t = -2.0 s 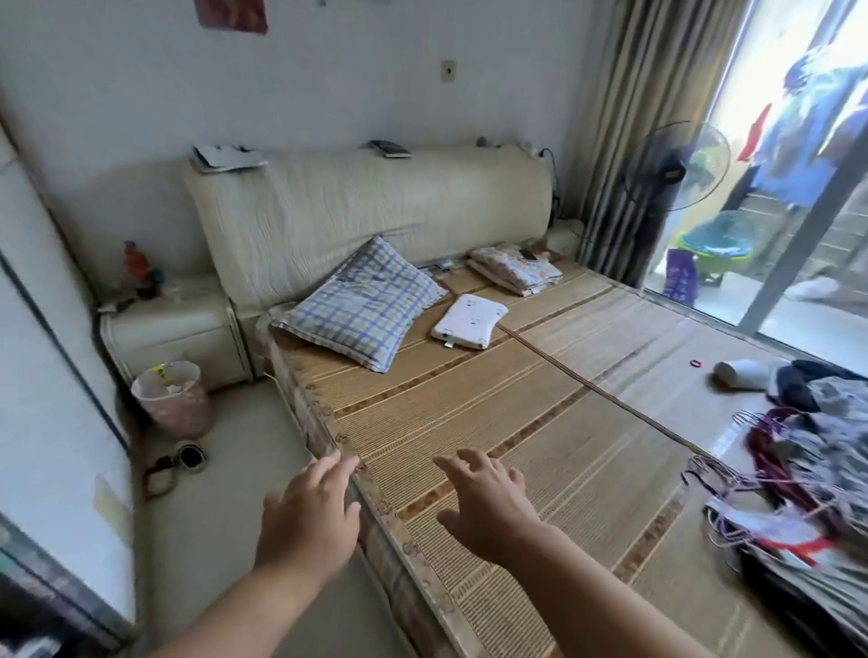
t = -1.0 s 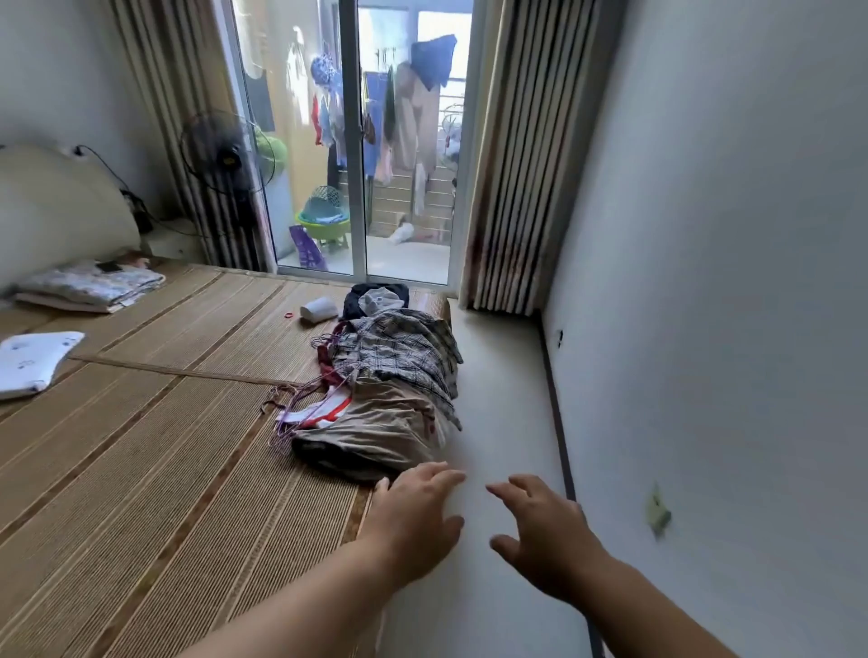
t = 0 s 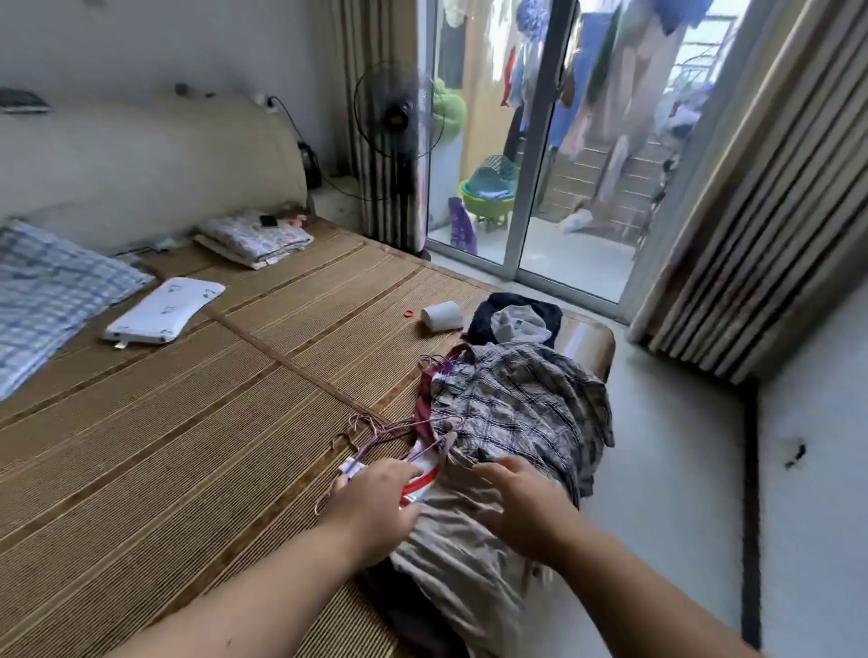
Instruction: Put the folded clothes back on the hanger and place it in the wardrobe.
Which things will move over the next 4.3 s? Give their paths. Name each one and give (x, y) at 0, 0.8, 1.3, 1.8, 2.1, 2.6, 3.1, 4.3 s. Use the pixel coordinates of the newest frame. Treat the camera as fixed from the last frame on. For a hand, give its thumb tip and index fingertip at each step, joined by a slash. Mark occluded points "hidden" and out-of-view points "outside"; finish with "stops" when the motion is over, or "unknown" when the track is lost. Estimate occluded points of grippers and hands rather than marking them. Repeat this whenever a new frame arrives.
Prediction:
bunch of tank tops on pink and purple hangers: (445, 543) (445, 543) (412, 508) (413, 480) (407, 456) (415, 437) (463, 501) hidden
left hand: (422, 500)/(426, 461) (391, 415)/(378, 399) (376, 458)/(365, 446) (378, 422)/(359, 414) (359, 382)/(354, 391) (317, 339)/(305, 355) outside unknown
right hand: (472, 511)/(465, 463) (428, 414)/(409, 398) (393, 436)/(384, 425) (380, 422)/(385, 422) (364, 412)/(361, 410) (340, 394)/(330, 393) (115, 339)/(210, 331) unknown

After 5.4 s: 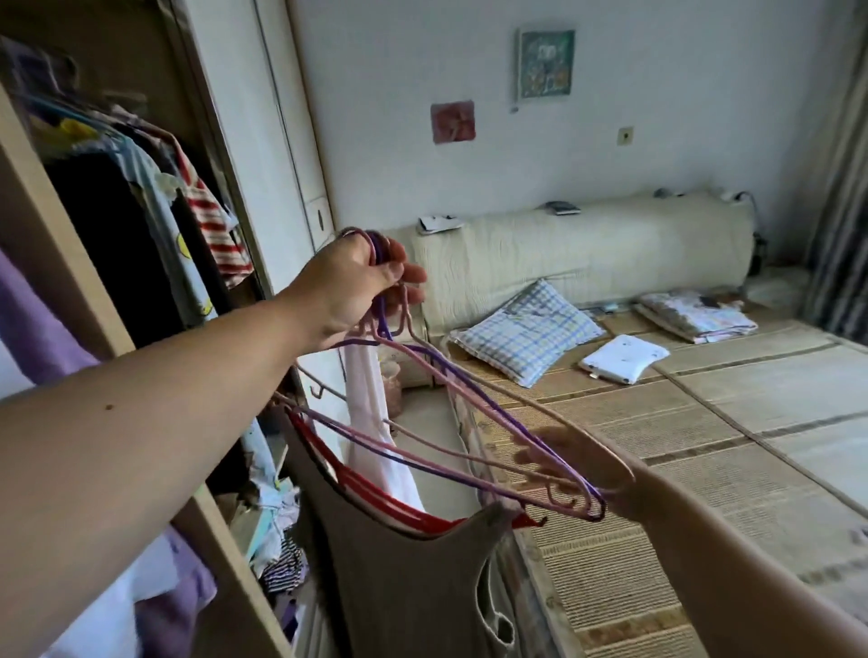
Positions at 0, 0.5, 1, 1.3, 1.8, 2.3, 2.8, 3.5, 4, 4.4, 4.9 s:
bunch of tank tops on pink and purple hangers: (407, 556) (465, 393) (434, 362) (408, 361) (411, 359) (424, 352) (432, 352) (432, 370) (429, 377) (420, 367) (438, 349)
left hand: (395, 264)/(402, 257) (428, 192)/(434, 183) (387, 194)/(396, 186) (362, 204)/(371, 197) (362, 220)/(371, 215) (363, 209)/(370, 202) (372, 212)/(379, 207) (387, 237)/(396, 224) (395, 238)/(404, 221) (376, 221)/(383, 205) (380, 196)/(384, 177)

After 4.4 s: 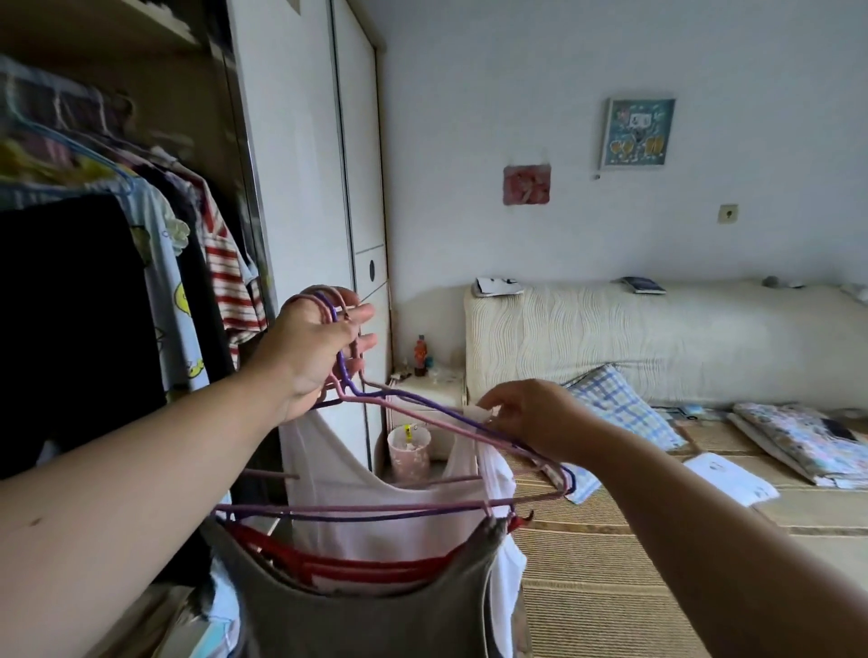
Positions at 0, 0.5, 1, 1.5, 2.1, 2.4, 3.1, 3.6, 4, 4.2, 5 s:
bunch of tank tops on pink and purple hangers: (373, 577) (406, 549) (430, 544) (443, 532) (448, 543) (451, 547) (406, 519) (297, 406) (210, 312) (200, 275) (30, 175)
left hand: (352, 324)/(362, 305) (363, 290)/(368, 266) (373, 285)/(376, 261) (370, 277)/(372, 251) (394, 286)/(391, 265) (374, 297)/(374, 273) (379, 307)/(386, 292) (297, 260)/(305, 246) (209, 188)/(212, 184) (173, 146)/(172, 141) outside
right hand: (479, 424)/(474, 409) (538, 478)/(520, 467) (547, 418)/(552, 430) (612, 388)/(568, 385) (553, 447)/(555, 450) (599, 369)/(579, 364) (441, 387)/(435, 385) (322, 349)/(329, 352) (239, 264)/(253, 269) (207, 219)/(216, 225) (10, 99)/(10, 86)

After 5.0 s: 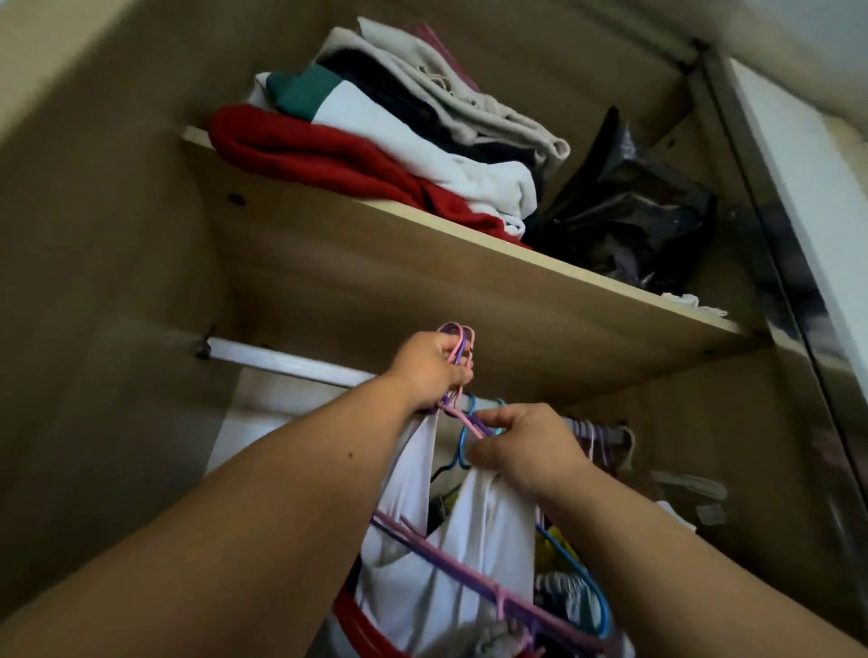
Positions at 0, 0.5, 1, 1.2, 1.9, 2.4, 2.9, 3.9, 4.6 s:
bunch of tank tops on pink and purple hangers: (448, 570) (429, 575) (434, 606) hidden hidden hidden hidden hidden hidden
left hand: (466, 378)/(466, 359) (441, 416)/(426, 369) (448, 438)/(424, 377) (566, 545)/(546, 453) unknown
right hand: (461, 450)/(461, 434) (437, 489)/(434, 476) (452, 500)/(483, 454) (570, 572)/(579, 501) unknown

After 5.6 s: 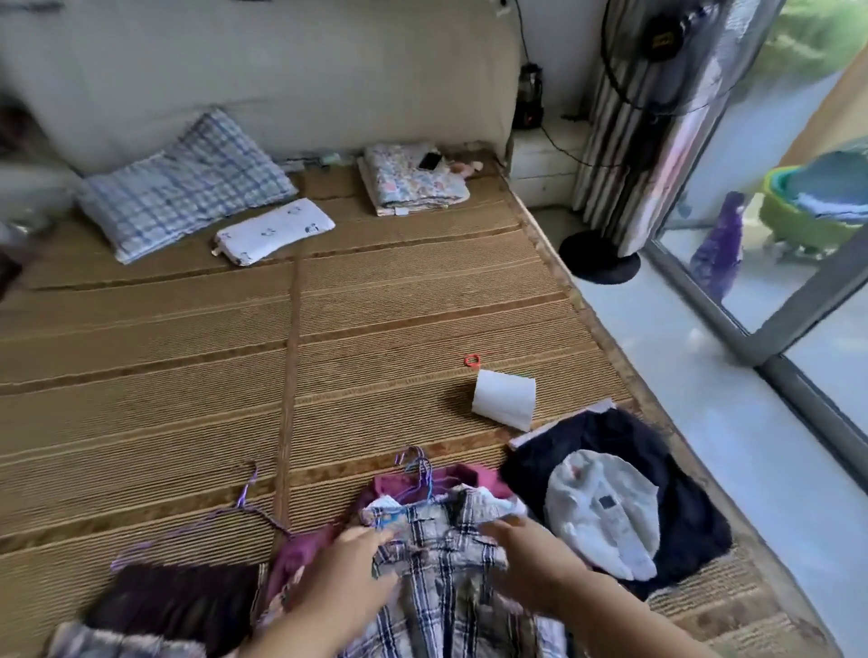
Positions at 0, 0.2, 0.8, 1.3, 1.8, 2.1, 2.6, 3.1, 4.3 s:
bunch of plaid and maroon shirts on hangers: (441, 590) (441, 590) (441, 590) (448, 563) (352, 644) outside hidden hidden hidden
left hand: (399, 566)/(402, 516) (414, 547)/(412, 502) (403, 551)/(389, 511) (430, 489)/(395, 464) (470, 505)/(493, 492) (584, 577)/(617, 513) unknown
right hand: (490, 563)/(473, 516) (485, 514)/(459, 476) (446, 505)/(443, 468) (429, 506)/(439, 496) (485, 626)/(503, 594) outside unknown

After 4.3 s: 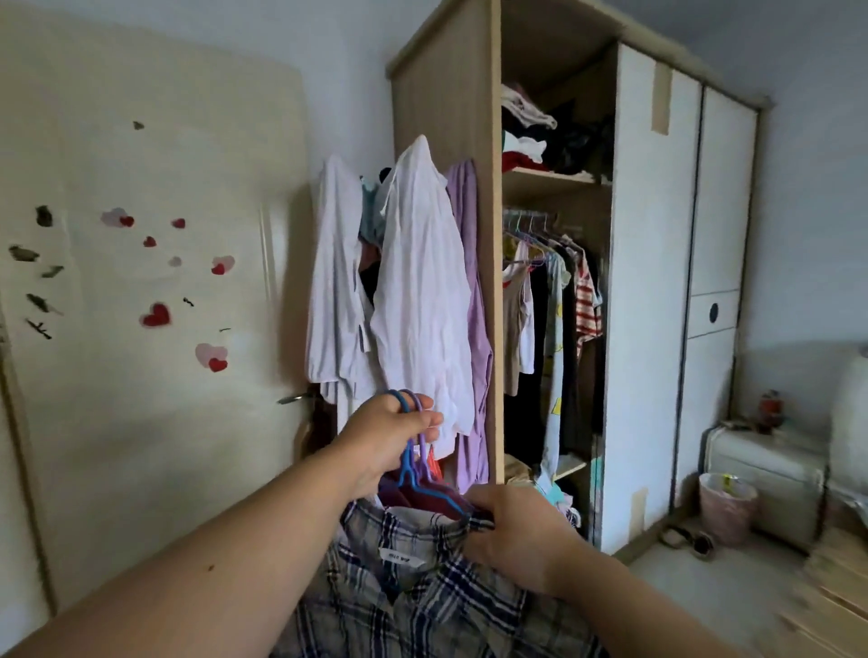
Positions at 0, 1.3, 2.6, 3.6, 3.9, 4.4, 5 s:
bunch of plaid and maroon shirts on hangers: (427, 610) (564, 359) (543, 285) (492, 259) (489, 260) (510, 270) (510, 270)
left hand: (430, 414)/(435, 405) (573, 285)/(574, 284) (534, 231)/(536, 229) (483, 210)/(476, 203) (480, 215)/(473, 199) (510, 232)/(502, 217) (542, 363)/(522, 353)
right hand: (466, 541)/(455, 518) (575, 323)/(578, 325) (547, 259)/(549, 260) (488, 228)/(491, 231) (494, 228)/(490, 230) (513, 233)/(510, 217) (541, 363)/(533, 339)

